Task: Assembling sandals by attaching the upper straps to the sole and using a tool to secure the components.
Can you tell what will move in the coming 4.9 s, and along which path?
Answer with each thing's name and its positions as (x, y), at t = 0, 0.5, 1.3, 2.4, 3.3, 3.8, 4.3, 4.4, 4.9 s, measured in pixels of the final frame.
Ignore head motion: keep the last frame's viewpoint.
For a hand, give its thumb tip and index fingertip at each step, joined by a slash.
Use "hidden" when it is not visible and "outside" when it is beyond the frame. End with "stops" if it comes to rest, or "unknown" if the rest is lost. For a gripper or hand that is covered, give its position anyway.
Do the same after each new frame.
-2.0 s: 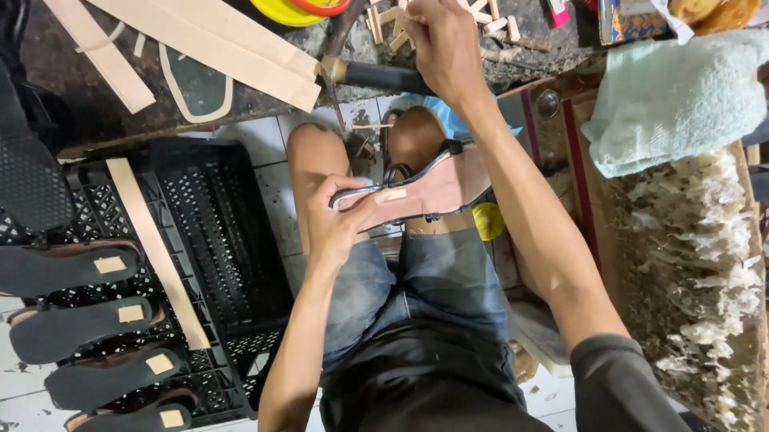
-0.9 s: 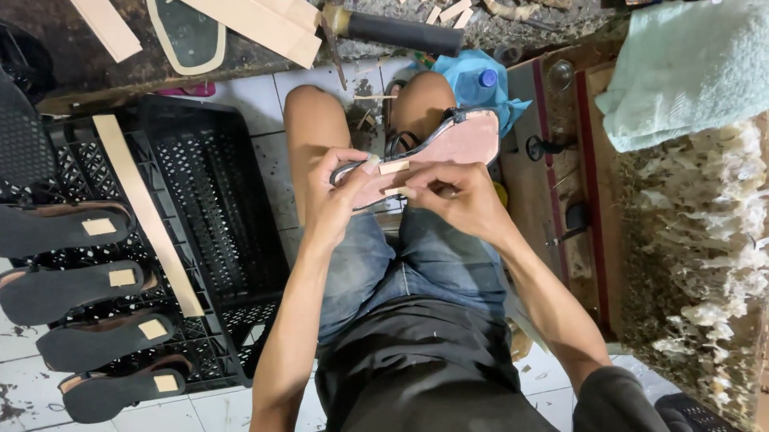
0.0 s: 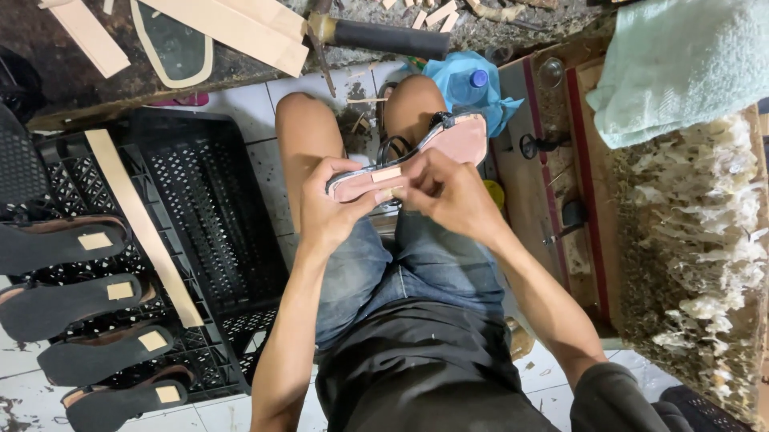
black strappy sandal upper with pink insole: (411, 164) (410, 170) (402, 231) (475, 259) outside outside outside stops
small beige strip: (389, 193) (386, 199) (387, 225) (463, 234) outside hidden hidden hidden hidden
left hand: (380, 195)/(355, 166) (376, 198)/(357, 159) (395, 196)/(378, 170) (478, 185)/(485, 160) outside outside outside stops
right hand: (403, 192)/(404, 179) (398, 191)/(393, 174) (403, 204)/(407, 170) (498, 198)/(495, 185) outside outside outside outside outside

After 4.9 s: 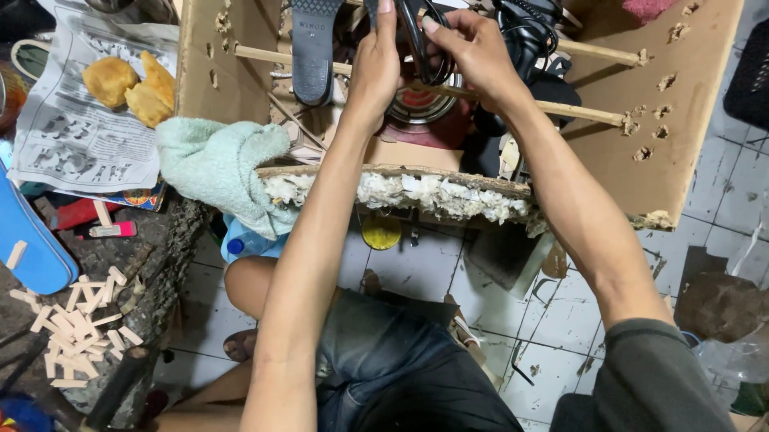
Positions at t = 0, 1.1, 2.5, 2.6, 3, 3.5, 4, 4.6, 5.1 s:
black strappy sandal upper with pink insole: (423, 38) (449, 41) (443, 38) (444, 38) (447, 36) (472, 112) (328, 312) (344, 358) (290, 399)
black heeled rubber sole: hidden (393, 20) (391, 17) (392, 17) (391, 14) (387, 19) (384, 41) (395, 78) (300, 386)
small beige strip: hidden hidden hidden hidden hidden (401, 116) (271, 298) (309, 350) (268, 387)
left hand: (384, 2)/(408, 52) (390, 103)/(383, 58) (387, 101)/(384, 60) (385, 101)/(383, 60) (408, 83)/(383, 51) (345, 87)/(321, 66) (227, 258)/(218, 234) (286, 308)/(286, 293) (240, 344)/(239, 326)
right hand: (426, 24)/(430, 35) (477, 10)/outside (466, 12)/(456, 10) (467, 12)/(456, 10) (474, 12)/outside (442, 112)/(448, 80) (416, 69)/(365, 40) (406, 56)/(378, 50) (318, 365)/(301, 350)

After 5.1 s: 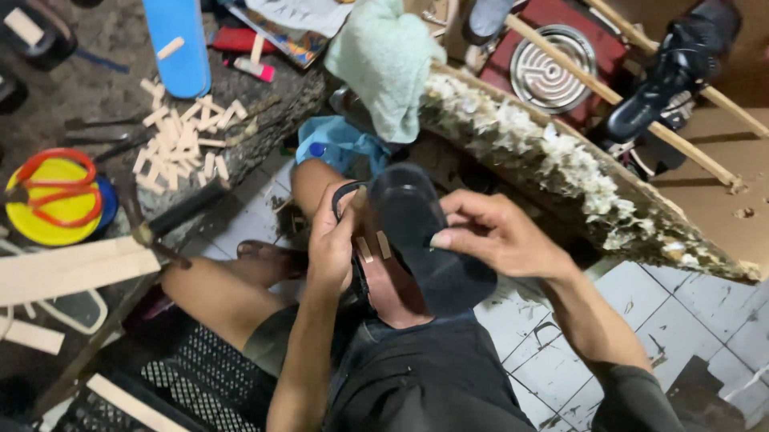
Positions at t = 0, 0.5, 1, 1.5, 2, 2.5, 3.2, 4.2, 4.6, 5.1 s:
black strappy sandal upper with pink insole: (379, 266) (296, 338) (274, 335) (272, 341) (276, 355) (274, 364) (266, 373) (270, 340) (271, 327) (298, 326)
black heeled rubber sole: (427, 240) (334, 353) (305, 380) (304, 384) (306, 385) (302, 391) (292, 394) (249, 416) (270, 366) (306, 358)
left hand: (359, 199)/(364, 184) (254, 307)/(278, 278) (248, 346)/(257, 319) (247, 353)/(259, 326) (250, 352)/(264, 326) (244, 356)/(260, 330) (268, 373)/(237, 340) (231, 394)/(211, 369) (274, 388)/(253, 381) (312, 373)/(312, 342)
right hand: (437, 236)/(427, 218) (341, 329)/(325, 284) (326, 355)/(302, 304) (326, 359)/(303, 308) (321, 362)/(299, 310) (319, 362)/(297, 312) (320, 363)/(297, 317) (297, 400)/(249, 354) (284, 359)/(238, 311) (322, 327)/(318, 329)

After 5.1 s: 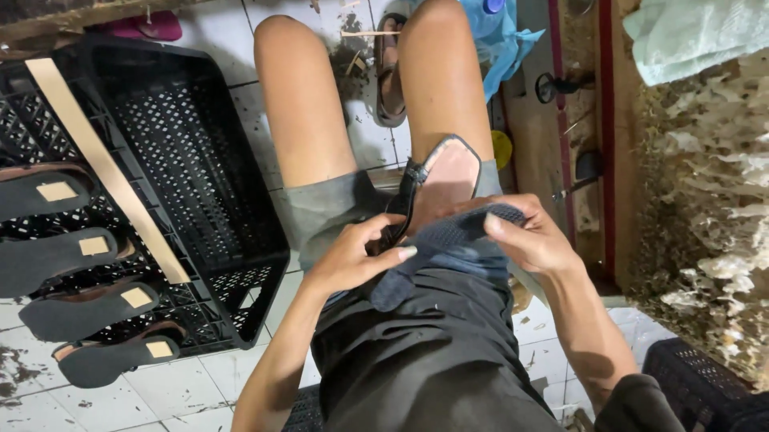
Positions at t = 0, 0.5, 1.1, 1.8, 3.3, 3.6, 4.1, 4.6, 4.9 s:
black strappy sandal upper with pink insole: (430, 198) (428, 194) (425, 190) (428, 190) (422, 185) (398, 194) (373, 200) (379, 208) (381, 207)
black heeled rubber sole: (439, 240) (431, 238) (433, 225) (434, 228) (427, 228) (401, 241) (381, 251) stops
left hand: (411, 254)/(411, 219) (412, 255)/(408, 224) (416, 246)/(404, 222) (418, 245)/(407, 232) (430, 231)/(406, 223) (397, 229)/(381, 245) (375, 238)/(354, 208) (376, 245)/(356, 218) (375, 243)/(355, 224)
right hand: (486, 222)/(465, 218) (429, 237)/(437, 225) (421, 225)/(430, 218) (431, 230)/(438, 220) (452, 195)/(467, 186) (417, 212)/(430, 199) (393, 223)/(402, 206) (408, 207)/(414, 195) (404, 203)/(415, 192)

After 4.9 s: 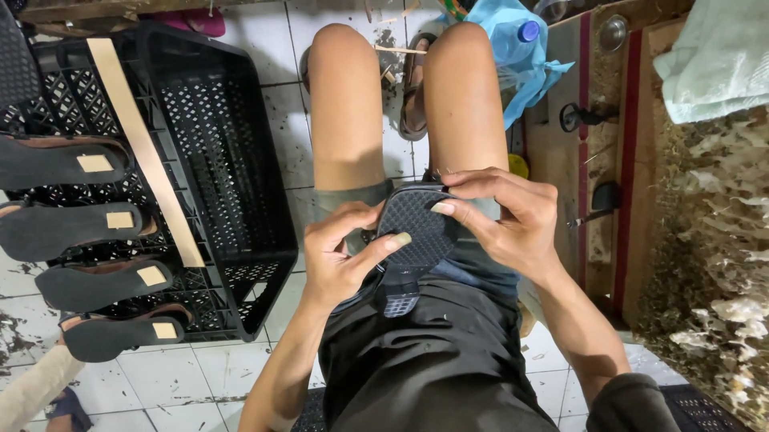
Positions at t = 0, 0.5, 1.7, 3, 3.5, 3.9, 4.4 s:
black strappy sandal upper with pink insole: (415, 204) (414, 202) (397, 215) (397, 228) (386, 197) (396, 188) (403, 188)
black heeled rubber sole: (411, 244) (410, 245) (397, 258) (377, 241) (379, 215) (391, 204) (400, 208)
left hand: (403, 239)/(386, 219) (400, 234)/(381, 229) (375, 229)/(370, 233) (371, 240)/(377, 220) (362, 207)/(361, 191) (380, 204)/(376, 180) (407, 210)/(390, 186)
right hand: (438, 202)/(451, 192) (430, 206)/(441, 196) (415, 232)/(426, 194) (394, 240)/(396, 225) (403, 213)/(411, 201) (415, 206)/(420, 203) (412, 202)/(415, 207)

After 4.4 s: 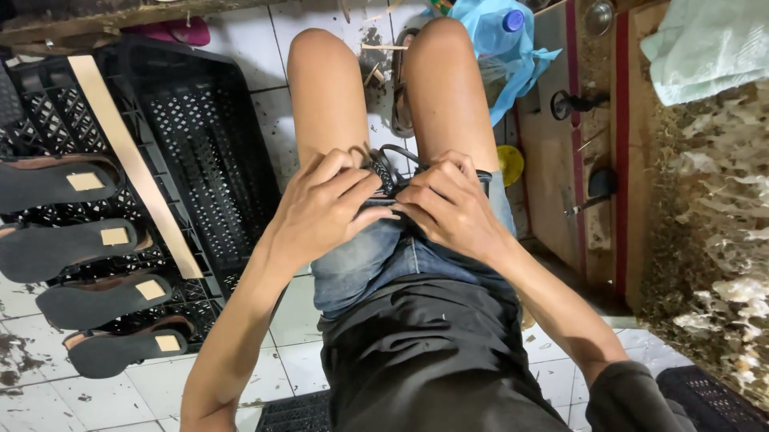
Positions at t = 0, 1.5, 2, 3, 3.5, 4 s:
black strappy sandal upper with pink insole: (389, 186) (401, 179) (412, 185) (415, 180) (412, 183) (406, 188)
black heeled rubber sole: (387, 206) (399, 197) (414, 200) (404, 199) (413, 200) (416, 204)
left hand: (394, 208)/(376, 184) (399, 199)/(391, 179) (410, 199)/(402, 197) (421, 192)/(414, 190) (433, 190)/(420, 193) (433, 192)/(437, 181)
right hand: (399, 200)/(403, 205) (417, 193)/(417, 189) (436, 170)/(425, 171) (426, 175)/(431, 173) (451, 220)/(457, 175) (446, 216)/(450, 177)

